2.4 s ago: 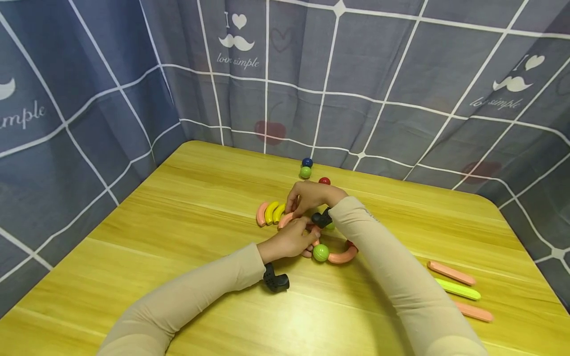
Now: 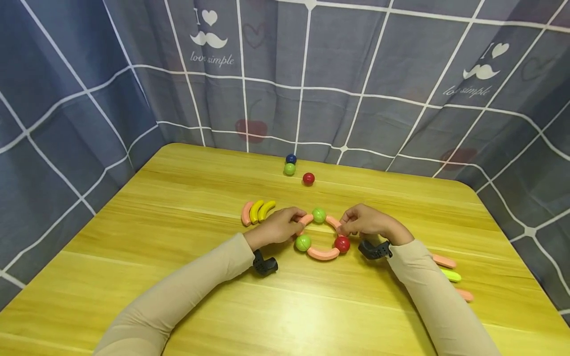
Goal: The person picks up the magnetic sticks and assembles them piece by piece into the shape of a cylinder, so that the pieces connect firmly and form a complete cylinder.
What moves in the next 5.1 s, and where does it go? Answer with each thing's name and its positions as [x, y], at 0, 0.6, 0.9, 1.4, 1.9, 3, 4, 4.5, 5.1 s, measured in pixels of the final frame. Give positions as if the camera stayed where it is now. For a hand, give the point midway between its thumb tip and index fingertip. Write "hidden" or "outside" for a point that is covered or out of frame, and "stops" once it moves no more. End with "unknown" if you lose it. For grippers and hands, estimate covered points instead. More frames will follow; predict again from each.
curved pink magnetic stick: [334, 222] [342, 220] [343, 221] [343, 224] [343, 227] [349, 226] [346, 222] stops
straight pink magnetic stick: [464, 295] [464, 295] [464, 295] [464, 295] [464, 295] [464, 295] [446, 280] [413, 250] [386, 224]
left hand: [303, 221] [309, 216] [310, 218] [311, 222] [312, 226] [314, 239] [312, 233] stops
right hand: [339, 233] [340, 227] [342, 228] [342, 232] [344, 232] [451, 276] [444, 285] [411, 258] [377, 229]

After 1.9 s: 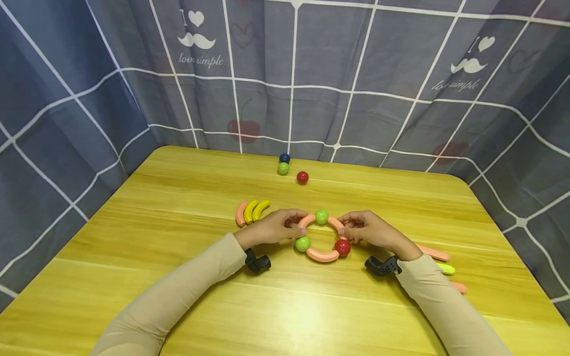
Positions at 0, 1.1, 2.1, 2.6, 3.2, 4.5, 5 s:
straight pink magnetic stick: [458, 288] [458, 288] [437, 275] [403, 246] [377, 220] [353, 221] [354, 222]
left hand: [305, 224] [307, 237] [305, 231] stops
right hand: [337, 230] [444, 270] [437, 279] [403, 254] [369, 226] [347, 229] [346, 228]

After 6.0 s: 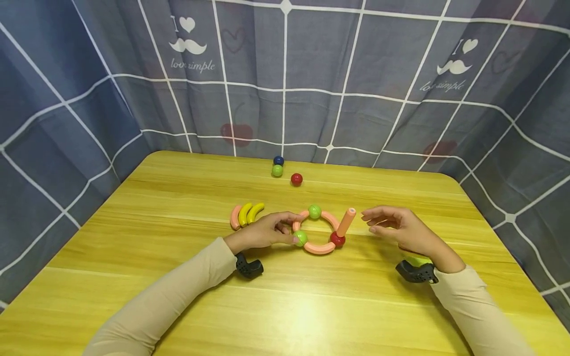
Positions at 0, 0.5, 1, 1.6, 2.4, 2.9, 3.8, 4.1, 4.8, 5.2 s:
curved pink magnetic stick: [330, 219] [330, 217] [328, 215] [326, 215] [319, 211] [310, 213] [304, 213] stops
straight pink magnetic stick: [346, 222] [347, 220] [346, 215] [347, 214] [342, 205] [334, 198] [323, 193] stops
straight pink magnetic stick: [419, 248] [417, 247] [415, 245] [414, 243] [402, 238] [387, 231] [350, 219] stops
left hand: [299, 231] [300, 232] [299, 233] [302, 209] [303, 215] [298, 228] [295, 234] [296, 237] [296, 235] [295, 217]
right hand: [366, 224] [413, 246] [416, 251] [415, 250] [402, 238] [386, 233] [351, 222] [346, 224] [345, 226] [356, 231]

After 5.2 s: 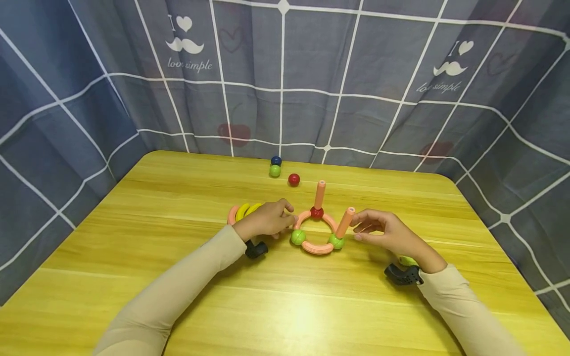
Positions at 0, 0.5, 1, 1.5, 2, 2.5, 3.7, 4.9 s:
straight lime magnetic stick: [408, 261] [408, 261] [412, 258] [391, 253] [353, 254] [325, 244] [301, 223] [301, 222]
right hand: [353, 231] [393, 246] [409, 265] [387, 255] [356, 253] [327, 245] [300, 220] [346, 204]

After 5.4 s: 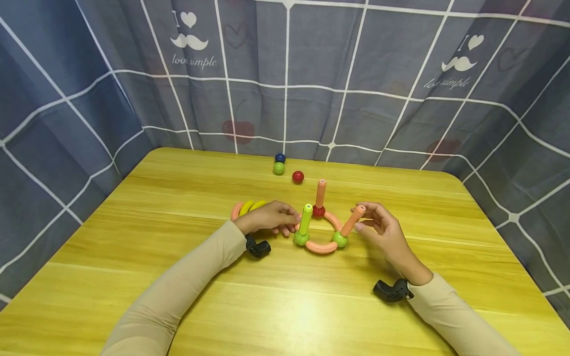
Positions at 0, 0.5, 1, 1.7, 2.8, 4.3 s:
left hand: [297, 223] [298, 222] [297, 216] [303, 232] [300, 241] [298, 240]
right hand: [356, 215] [342, 225] [341, 228] [341, 235] [316, 206] [315, 210]

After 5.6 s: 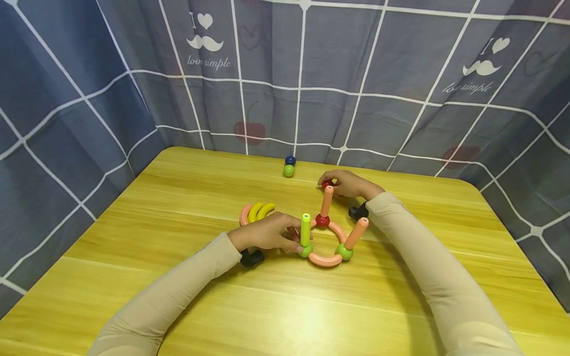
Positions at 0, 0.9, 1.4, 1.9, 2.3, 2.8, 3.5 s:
red magnetic ball: [328, 184] [361, 182] [372, 194] [369, 206] [366, 205] [363, 203] [361, 205]
right hand: [322, 187] [356, 185] [369, 194] [367, 208] [363, 209] [359, 206] [358, 211]

